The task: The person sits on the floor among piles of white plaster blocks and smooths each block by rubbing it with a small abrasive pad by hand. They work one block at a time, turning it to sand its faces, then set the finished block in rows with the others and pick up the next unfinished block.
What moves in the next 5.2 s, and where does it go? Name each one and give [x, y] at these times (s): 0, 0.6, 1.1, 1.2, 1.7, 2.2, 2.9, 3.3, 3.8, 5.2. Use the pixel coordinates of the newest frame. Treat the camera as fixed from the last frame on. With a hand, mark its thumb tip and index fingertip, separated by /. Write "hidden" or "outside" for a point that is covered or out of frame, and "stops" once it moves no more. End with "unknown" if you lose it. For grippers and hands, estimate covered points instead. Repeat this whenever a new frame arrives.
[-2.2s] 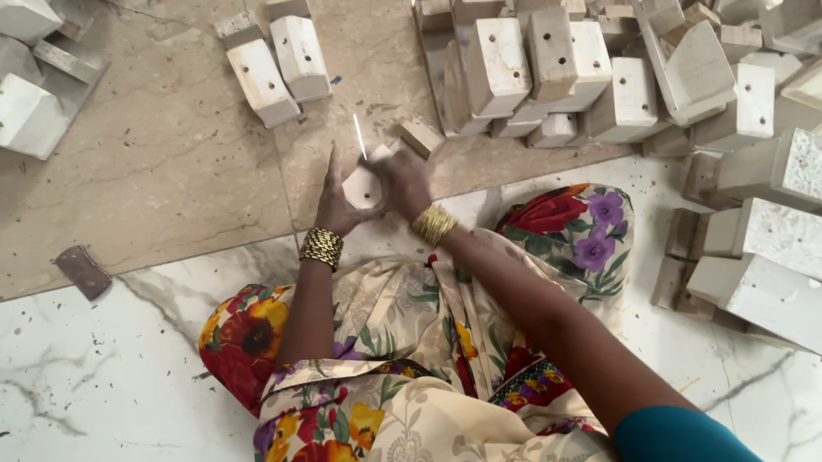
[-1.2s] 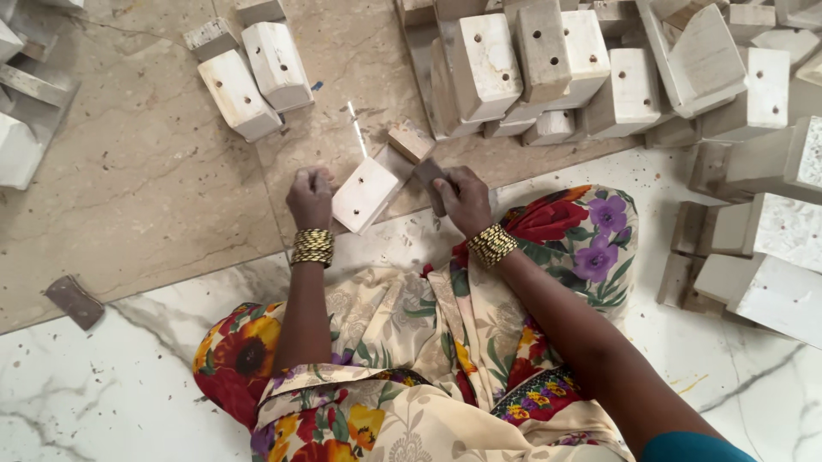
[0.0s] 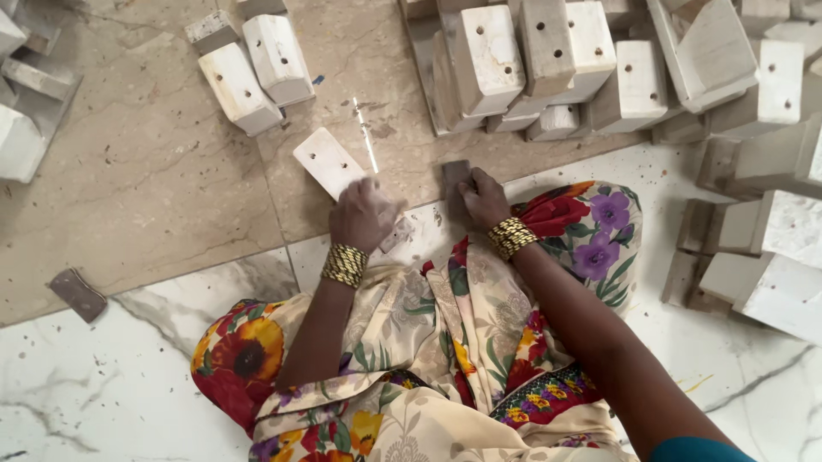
small white plaster block with two holes: [349, 186] [341, 188] [355, 178] [359, 179] [350, 188] [358, 192] [374, 197] [382, 195] [367, 195] [363, 143]
dark brown abrasive pad: [456, 185] [432, 205] [422, 194] [417, 188] [402, 214] [406, 202] [377, 197] [396, 220] [388, 184] [373, 138]
left hand: [402, 207]/[373, 191] [355, 183]/[282, 140] [362, 195]/[305, 157] [346, 197]/[313, 146] [327, 185]/[301, 139] [327, 187]/[325, 144] [333, 206]/[363, 148] [334, 201]/[372, 152] [303, 193]/[345, 146] [356, 193]/[311, 166]
right hand: [461, 185]/[469, 184] [437, 202]/[443, 200] [426, 188]/[423, 191] [421, 182]/[418, 183] [405, 200]/[406, 198] [407, 193]/[402, 189] [383, 187]/[375, 178] [418, 209]/[399, 210] [400, 191]/[397, 187] [378, 156]/[377, 131]

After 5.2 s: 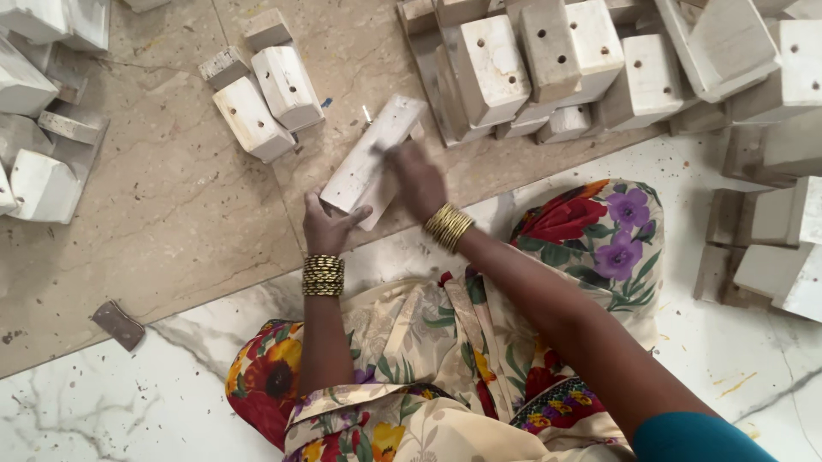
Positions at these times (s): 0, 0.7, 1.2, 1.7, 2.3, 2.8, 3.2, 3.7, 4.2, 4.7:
small white plaster block with two holes: [374, 159] [391, 184] [390, 184] [356, 167] [353, 156] [404, 81] stops
white plaster block with two holes and tan end: [284, 77] [284, 77] [284, 77] [284, 77] [284, 77] [284, 77] [282, 71] [327, 188] [388, 193] [393, 191]
dark brown abrasive pad: [384, 153] [386, 171] [444, 143] [453, 171] [437, 186] [440, 191] [445, 194] [435, 175] [403, 170] [444, 196]
left hand: [371, 208]/[325, 184] [377, 230]/[329, 180] [366, 223]/[344, 176] [317, 194]/[358, 211] [368, 207]/[315, 183] [429, 129]/[373, 105] [310, 101]/[248, 77] [335, 234]/[271, 183] [394, 234]/[357, 199] [393, 237]/[357, 196]
right hand: [390, 170]/[387, 145] [376, 215]/[378, 168] [449, 156]/[452, 138] [460, 169]/[462, 162] [442, 184]/[446, 182] [447, 186]/[449, 186] [449, 190]/[451, 190] [448, 177]/[447, 165] [409, 184]/[411, 174] [453, 209]/[447, 198]

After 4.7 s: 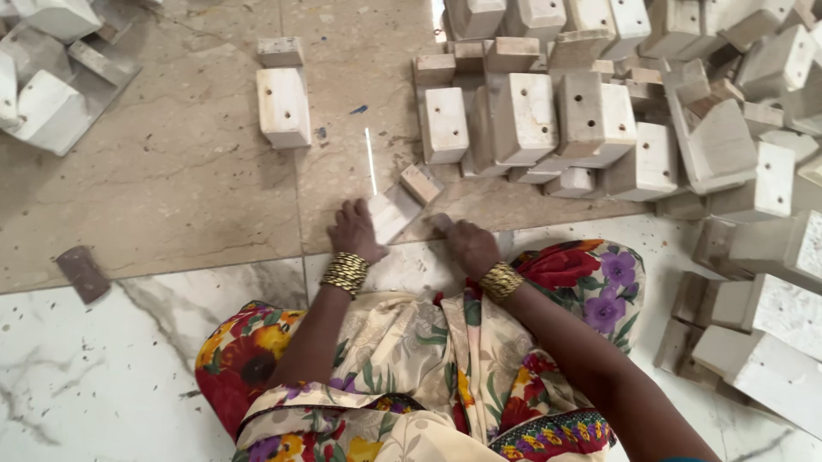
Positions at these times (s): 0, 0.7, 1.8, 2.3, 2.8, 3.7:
dark brown abrasive pad: [442, 225] [454, 250] [445, 233] [409, 216] [418, 196] [413, 212]
left hand: [384, 252]/[359, 205] [384, 255]/[359, 203] [389, 262]/[371, 200] [375, 266]/[359, 211] [389, 256]/[366, 205] [363, 220]/[359, 207]
right hand: [447, 239]/[444, 227] [459, 243]/[460, 238] [448, 237]/[454, 238] [418, 217]/[411, 209] [431, 202]/[430, 191] [416, 211]/[419, 206]

